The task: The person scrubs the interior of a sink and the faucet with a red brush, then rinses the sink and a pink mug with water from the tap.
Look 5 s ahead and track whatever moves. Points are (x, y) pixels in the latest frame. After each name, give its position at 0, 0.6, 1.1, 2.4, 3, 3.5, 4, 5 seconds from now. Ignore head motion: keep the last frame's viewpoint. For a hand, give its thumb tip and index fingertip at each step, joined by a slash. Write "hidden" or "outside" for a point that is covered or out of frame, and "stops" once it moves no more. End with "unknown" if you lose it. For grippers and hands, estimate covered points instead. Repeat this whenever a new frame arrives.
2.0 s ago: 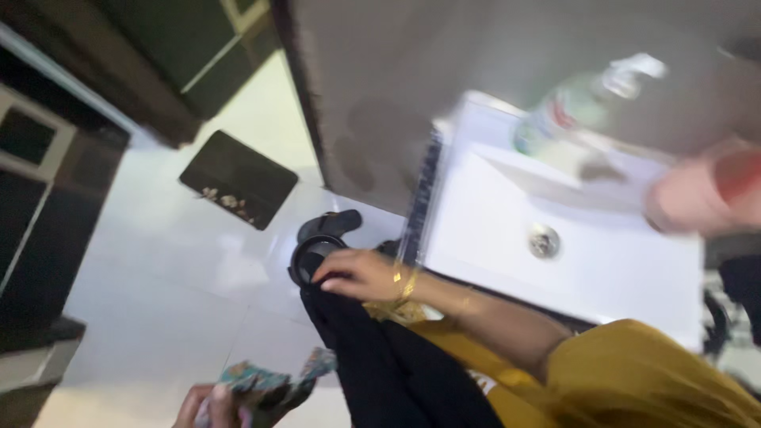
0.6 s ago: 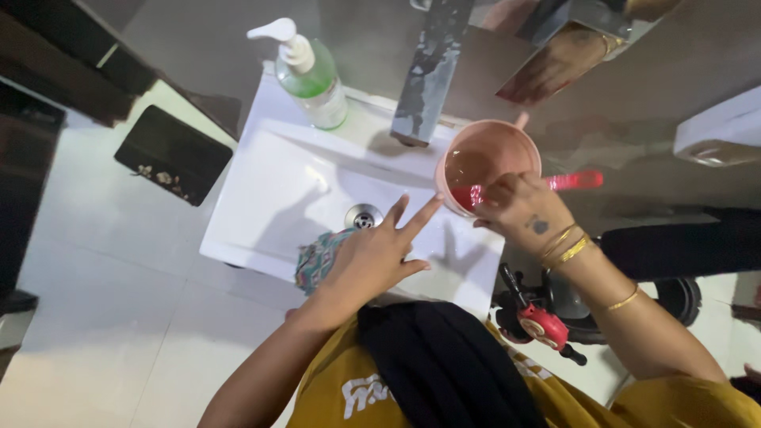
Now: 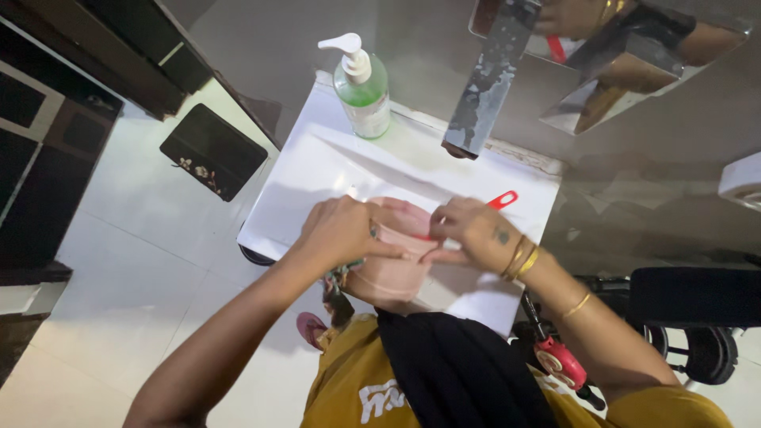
pink plastic mug: (390, 252) (414, 204) (421, 202) (433, 202) (368, 158) (314, 180) (390, 181) (359, 194)
red scrub brush: (482, 210) (517, 174) (506, 149) (448, 123) (444, 121) (482, 137) (539, 171) (443, 123)
teal patterned cloth: (338, 289) (343, 218) (339, 231) (340, 238) (319, 232) (273, 231) (339, 209) (295, 253)
left hand: (404, 259)/(391, 227) (422, 181)/(372, 163) (422, 192)/(370, 168) (407, 182)/(351, 190) (359, 183)/(328, 167) (315, 176)/(294, 193) (378, 128)/(355, 169) (318, 224)/(306, 215)
right hand: (430, 261)/(438, 237) (518, 205)/(519, 180) (499, 159)/(497, 151) (463, 155)/(465, 146) (458, 154)/(462, 140) (540, 162)/(531, 158) (536, 191)/(547, 182) (471, 161)/(481, 153)

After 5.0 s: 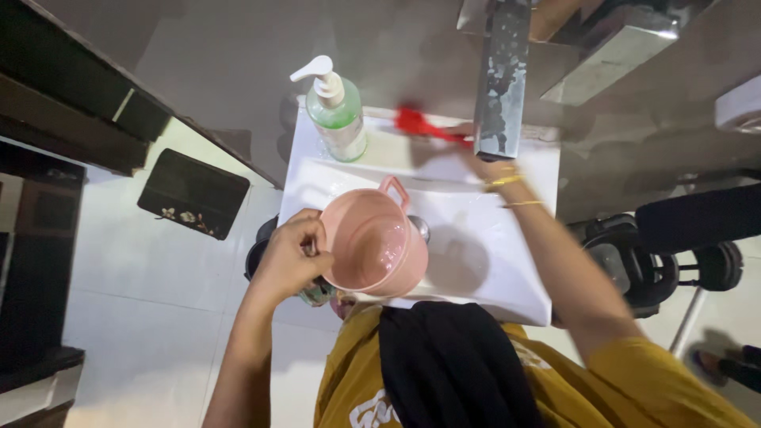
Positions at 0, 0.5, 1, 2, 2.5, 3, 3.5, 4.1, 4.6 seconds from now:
pink plastic mug: (373, 241) (380, 187) (367, 183) (312, 271) (302, 283) (290, 276) (291, 270) (307, 254) (314, 249)
red scrub brush: (429, 127) (426, 123) (498, 136) (406, 110) (322, 172) (340, 152) (352, 226) (432, 200) (461, 203)
green soap pump bottle: (335, 114) (335, 114) (325, 97) (235, 228) (226, 257) (208, 285) (205, 283) (220, 260) (233, 259)
teal patterned cloth: (315, 292) (307, 220) (301, 217) (263, 333) (274, 348) (280, 347) (291, 339) (297, 324) (308, 313)
left hand: (330, 257)/(316, 251) (324, 165)/(269, 66) (317, 147)/(326, 65) (256, 275)/(238, 240) (254, 296)/(234, 268) (246, 302)/(220, 284) (244, 294)/(213, 281) (258, 276)/(227, 258) (271, 269)/(249, 252)
right hand: (462, 148)/(470, 137) (458, 143)/(462, 133) (505, 149)/(512, 124) (422, 120)/(418, 108) (348, 166)/(345, 158) (365, 173)/(359, 165) (378, 221)/(376, 214) (456, 214)/(448, 204) (490, 220)/(476, 206)

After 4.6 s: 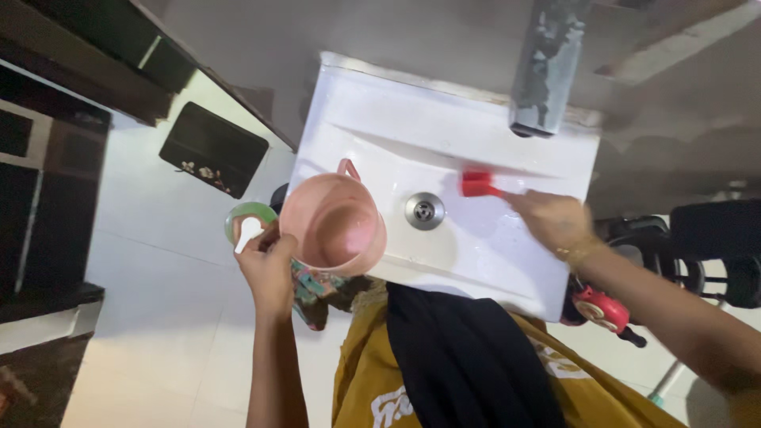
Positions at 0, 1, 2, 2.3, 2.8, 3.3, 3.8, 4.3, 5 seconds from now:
pink plastic mug: (332, 224) (311, 213) (333, 219) (332, 216) (331, 216) (339, 221) (339, 221) (333, 219) (368, 191)
red scrub brush: (487, 188) (428, 210) (428, 230) (422, 227) (456, 188) (422, 240) (480, 259) (457, 261) (589, 214)
green soap pump bottle: (250, 227) (234, 232) (258, 244) (258, 241) (254, 241) (263, 239) (262, 237) (264, 236) (285, 187)
teal patterned cloth: (321, 289) (309, 282) (331, 288) (329, 286) (327, 283) (331, 286) (331, 286) (329, 285) (342, 271)
left hand: (287, 240)/(265, 221) (268, 239)/(249, 233) (292, 247)/(278, 246) (292, 247)/(279, 244) (286, 243)/(274, 241) (295, 243)/(283, 240) (296, 246)/(284, 244) (291, 242)/(279, 242) (324, 205)/(316, 190)
right hand: (518, 208)/(503, 193) (449, 221)/(450, 210) (451, 243)/(454, 237) (445, 243)/(443, 238) (476, 199)/(475, 193) (445, 242)/(445, 230) (496, 257)/(503, 249) (474, 263)/(478, 248) (600, 235)/(611, 234)

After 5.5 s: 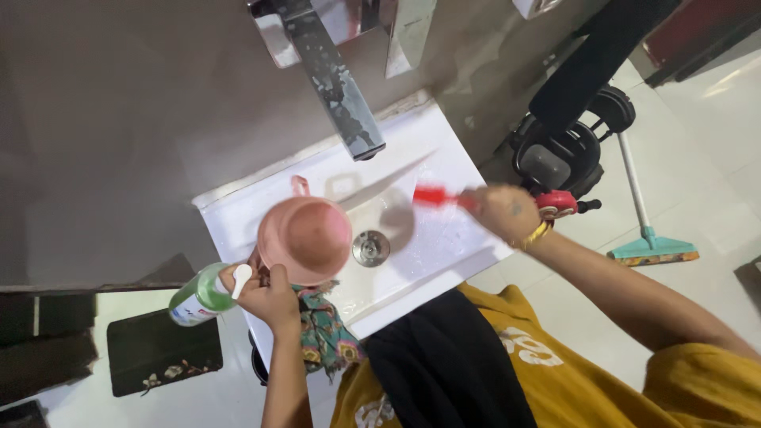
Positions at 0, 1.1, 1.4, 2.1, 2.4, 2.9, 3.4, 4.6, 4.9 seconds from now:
pink plastic mug: (303, 240) (284, 242) (276, 241) (268, 246) (265, 277) (230, 343) (234, 342) (287, 313) (299, 298)
red scrub brush: (445, 199) (492, 239) (503, 223) (469, 197) (413, 192) (335, 286) (290, 225) (422, 205) (387, 183)
green soap pump bottle: (207, 294) (215, 295) (206, 296) (198, 303) (189, 329) outside outside (216, 384) (219, 368)
teal patterned cloth: (326, 333) (324, 323) (318, 323) (308, 325) (311, 343) (313, 351) (288, 391) (324, 374) (328, 365)
left hand: (272, 265)/(244, 261) (251, 278)/(240, 269) (247, 277)/(246, 271) (240, 286)/(238, 280) (227, 318)/(201, 329) (194, 397)/(164, 418) (198, 399)/(167, 421) (254, 358)/(219, 378) (261, 334)/(246, 335)
right hand: (463, 205)/(463, 198) (515, 245)/(511, 239) (526, 234)/(522, 225) (487, 206)/(492, 201) (427, 206)/(426, 195) (351, 278)/(349, 268) (305, 227)/(309, 216) (434, 203)/(435, 191) (416, 185)/(410, 172)

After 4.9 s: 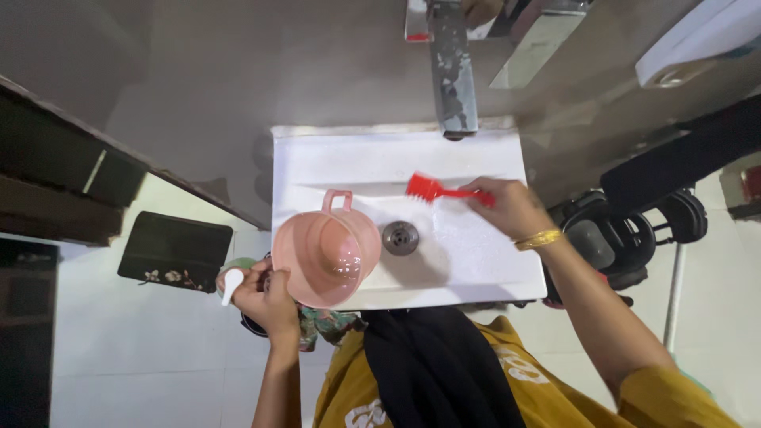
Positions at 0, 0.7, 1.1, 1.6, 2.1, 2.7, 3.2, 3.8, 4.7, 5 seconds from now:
pink plastic mug: (326, 254) (326, 243) (321, 242) (319, 243) (322, 244) (326, 243) (329, 243) (330, 237) (337, 243) (337, 240)
red scrub brush: (446, 191) (512, 46) (483, 100) (521, 69) outside outside outside (493, 45) (484, 49) (409, 58)
green soap pump bottle: (237, 279) (242, 274) (239, 275) (240, 276) (242, 276) (248, 275) (253, 274) (252, 268) stops
teal patterned cloth: (325, 323) (325, 314) (321, 313) (324, 316) (326, 315) (326, 314) (332, 310) stops
left hand: (282, 269)/(269, 264) (284, 262)/(280, 255) (281, 262)/(277, 257) (279, 266)/(275, 258) (281, 262)/(278, 256) (288, 263)/(277, 259) (291, 261)/(285, 257) (289, 254)/(272, 254) (295, 257)/(275, 254) (295, 256)/(287, 252)
right hand: (470, 204)/(470, 191) (545, 74)/(540, 53) (528, 112)/(519, 90) (559, 100)/(555, 79) (563, 9)/outside outside outside (467, 103)/(477, 70) (463, 117)/(459, 99) (418, 117)/(403, 101)

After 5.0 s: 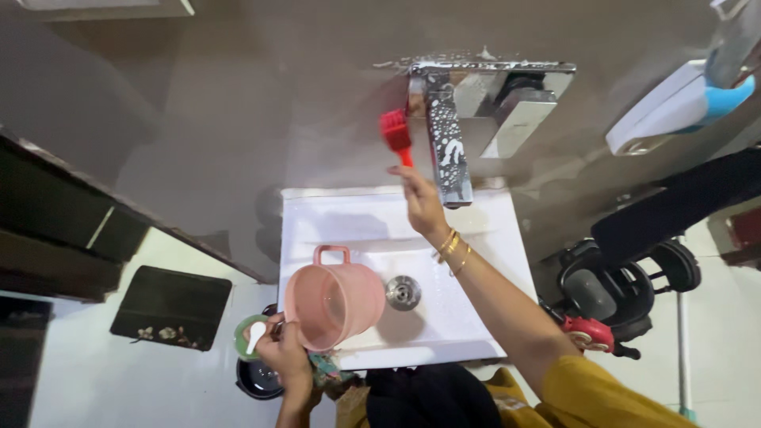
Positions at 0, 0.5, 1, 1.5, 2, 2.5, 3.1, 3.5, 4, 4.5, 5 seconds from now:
red scrub brush: (398, 139) (409, 118) (407, 130) (364, 123) (331, 125) (314, 149) (438, 291) stops
left hand: (293, 321)/(285, 318) (295, 322)/(288, 319) (294, 320)/(288, 316) (299, 320)/(293, 317) (300, 323)/(296, 320) (305, 320)/(300, 317) (290, 321)/(278, 319) (288, 321)/(280, 321) (288, 322)/(266, 324) (292, 316)/(272, 316) (291, 313)/(278, 312)
right hand: (408, 186)/(394, 173) (399, 160)/(389, 147) (397, 173)/(387, 158) (372, 164)/(360, 156) (357, 160)/(343, 152) (350, 178)/(336, 173) (438, 245)/(442, 238) (530, 136)/(521, 131) (425, 246)/(418, 241) (418, 121)/(404, 122) (425, 208)/(396, 183)

